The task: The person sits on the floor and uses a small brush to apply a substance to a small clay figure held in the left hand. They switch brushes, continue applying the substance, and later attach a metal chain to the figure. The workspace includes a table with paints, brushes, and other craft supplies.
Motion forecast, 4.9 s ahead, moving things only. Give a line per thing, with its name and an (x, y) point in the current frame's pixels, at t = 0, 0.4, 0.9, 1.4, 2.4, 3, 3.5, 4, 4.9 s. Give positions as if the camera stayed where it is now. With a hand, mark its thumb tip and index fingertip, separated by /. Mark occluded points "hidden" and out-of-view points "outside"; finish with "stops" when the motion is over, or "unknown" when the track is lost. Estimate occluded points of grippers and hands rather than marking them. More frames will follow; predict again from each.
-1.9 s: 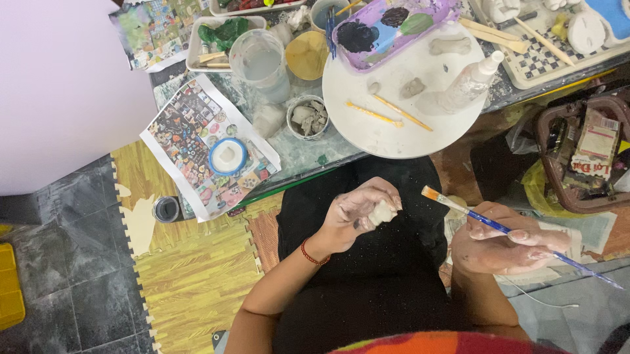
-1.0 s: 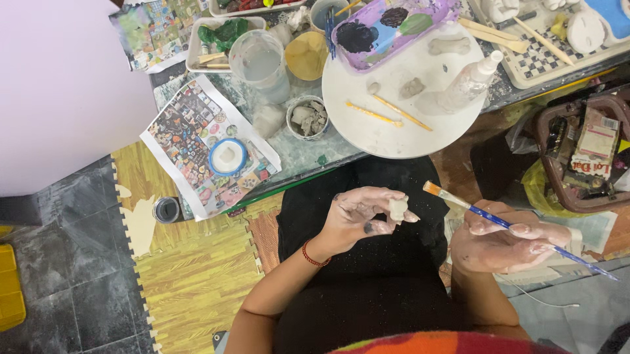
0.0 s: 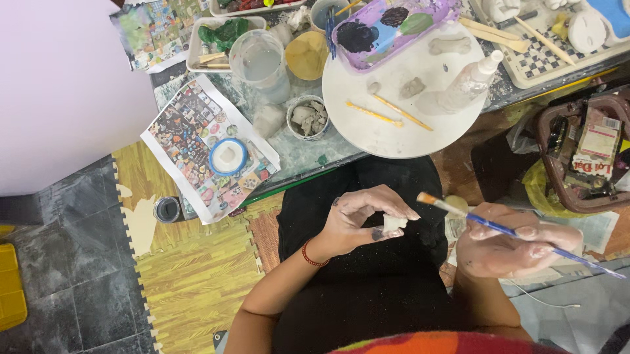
small pale clay figure: (394, 222) (397, 219) (394, 217) (394, 220) (396, 215) (400, 209) stops
blue flat paintbrush with orange bristles: (518, 235) (488, 281) (483, 289) (483, 286) (499, 286) (490, 281) (505, 277) (515, 278) (502, 278)
left hand: (395, 237)/(397, 216) (397, 230)/(399, 214) (394, 227)/(394, 212) (395, 228)/(396, 210) (399, 225)/(398, 205) (403, 219)/(401, 198) stops
right hand: (514, 234)/(545, 240) (456, 280)/(491, 274) (462, 293)/(493, 283) (461, 289)/(485, 276) (523, 314)/(507, 279) (491, 286)/(485, 263) (528, 298)/(502, 267) (529, 288)/(511, 262) (497, 280)/(480, 253)

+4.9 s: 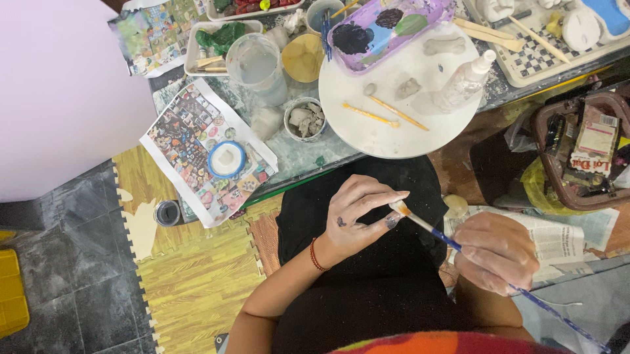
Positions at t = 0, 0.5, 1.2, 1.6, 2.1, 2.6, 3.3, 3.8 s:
small pale clay figure: (398, 206) (400, 205) (399, 204) (384, 180) (356, 117) hidden hidden hidden
blue flat paintbrush with orange bristles: (500, 275) (504, 283) (489, 280) (501, 239) (413, 110) (402, 97) (381, 82) (381, 82)
left hand: (402, 218)/(402, 195) (402, 216)/(402, 194) (403, 215)/(404, 189) (386, 191)/(382, 148) (360, 124)/(355, 104) (341, 102)/(337, 72) (339, 93)/(343, 60) (355, 79)/(359, 62)
right hand: (495, 278)/(478, 251) (500, 291)/(491, 261) (474, 269)/(475, 257) (493, 241)/(486, 222) (397, 130)/(406, 91) (401, 119)/(404, 76) (368, 91)/(365, 62) (364, 87)/(367, 56)

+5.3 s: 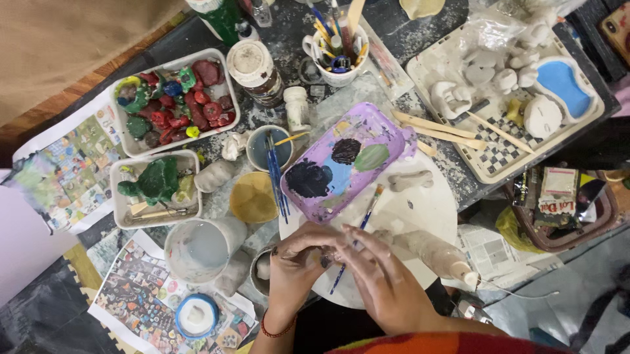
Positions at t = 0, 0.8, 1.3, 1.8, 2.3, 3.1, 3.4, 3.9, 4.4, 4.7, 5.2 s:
clear plastic bag of metal findings: (492, 31) (492, 31) (492, 31) (492, 31) (494, 45) (446, 157) (439, 152) (414, 167) (407, 174) (398, 180) (397, 187)
left hand: (335, 253)/(338, 241) (370, 233)/(378, 208) (389, 228)/(394, 200) (396, 226)/(402, 196) (385, 219)/(394, 185) (344, 181)/(365, 157) (361, 198)/(365, 177) (332, 189)/(337, 174) (328, 189)/(334, 173) (325, 189)/(330, 173) (332, 195)/(339, 182)
right hand: (350, 270)/(345, 243) (461, 195)/(470, 186) (436, 212)/(442, 199) (450, 95)/(466, 87) (450, 75)/(461, 69) (505, 91)/(488, 108) (523, 102)/(529, 99) (507, 134)/(513, 134) (512, 181)/(505, 161) (458, 205)/(475, 199) (470, 201)/(477, 195)

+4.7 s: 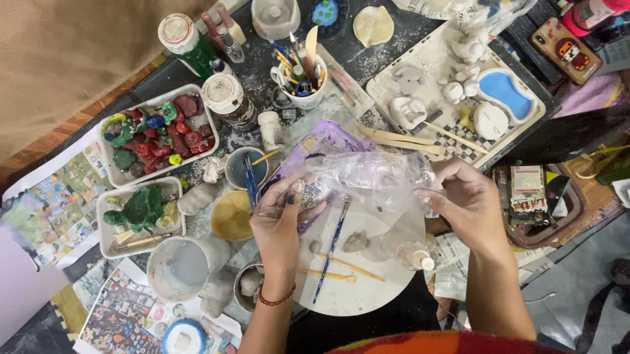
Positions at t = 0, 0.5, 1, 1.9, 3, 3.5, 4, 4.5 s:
clear plastic bag of metal findings: (366, 179) (369, 186) (390, 190) (385, 190) (383, 184) stops
left hand: (297, 191)/(301, 176) (305, 197)/(311, 184) (331, 208)/(332, 180) (330, 198)/(332, 185) (334, 200)/(334, 182) (331, 195)/(330, 181) (330, 198)/(329, 180) (326, 207)/(332, 184)
right hand: (420, 195)/(433, 187) (432, 191)/(437, 185) (428, 219)/(406, 196) (479, 159)/(386, 212) (432, 170)/(394, 185) (426, 195)/(406, 201) (426, 191)/(405, 196) (425, 191)/(401, 191)

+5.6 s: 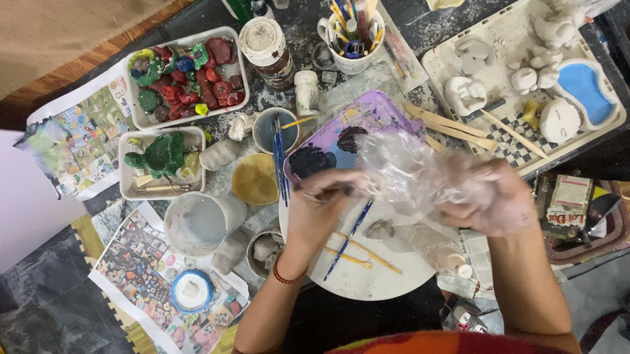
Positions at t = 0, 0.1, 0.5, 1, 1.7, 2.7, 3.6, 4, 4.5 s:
clear plastic bag of metal findings: (413, 172) (426, 160) (420, 149) (498, 40) (428, 92) stops
small metal keychain piece: hidden (363, 178) (344, 168) (352, 174) (407, 212) (383, 279) (372, 270) (396, 270) hidden
left hand: (357, 191)/(361, 173) (345, 182)/(350, 167) (330, 169)/(334, 161) (353, 172)/(345, 129) (408, 218)/(410, 177) (353, 284)/(361, 278) (351, 274)/(353, 263) (370, 270)/(374, 233) (392, 253)/(390, 217)
right hand: (481, 170)/(458, 181) (507, 169)/(446, 175) (530, 180)/(506, 174) (534, 66)/(536, 61) (445, 180)/(429, 175) (401, 275)/(407, 266) (386, 275)/(391, 261) (406, 280)/(412, 267) (501, 345)/(515, 330)

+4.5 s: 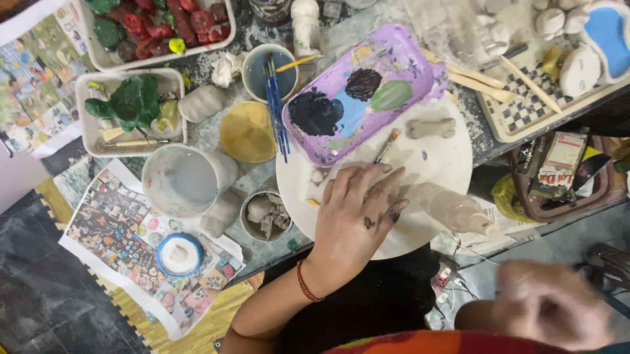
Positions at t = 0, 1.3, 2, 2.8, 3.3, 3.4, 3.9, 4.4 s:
small pale clay figure: (318, 176) (318, 176) (306, 175) (332, 197) (341, 204) (342, 203) (342, 203) (331, 195)
left hand: (399, 210)/(400, 171) (321, 202)/(303, 163) (318, 198)/(300, 170) (335, 219)/(313, 192) (346, 223)/(325, 188) (347, 224)/(326, 188) (347, 224)/(327, 190) (339, 216)/(324, 193)
right hand: (511, 295)/(527, 280) (366, 240)/(367, 224) (358, 222)/(355, 201) (353, 177)/(347, 163) (365, 173)/(354, 174) (366, 179)/(355, 179) (388, 196)/(380, 191) (380, 206)/(373, 192)

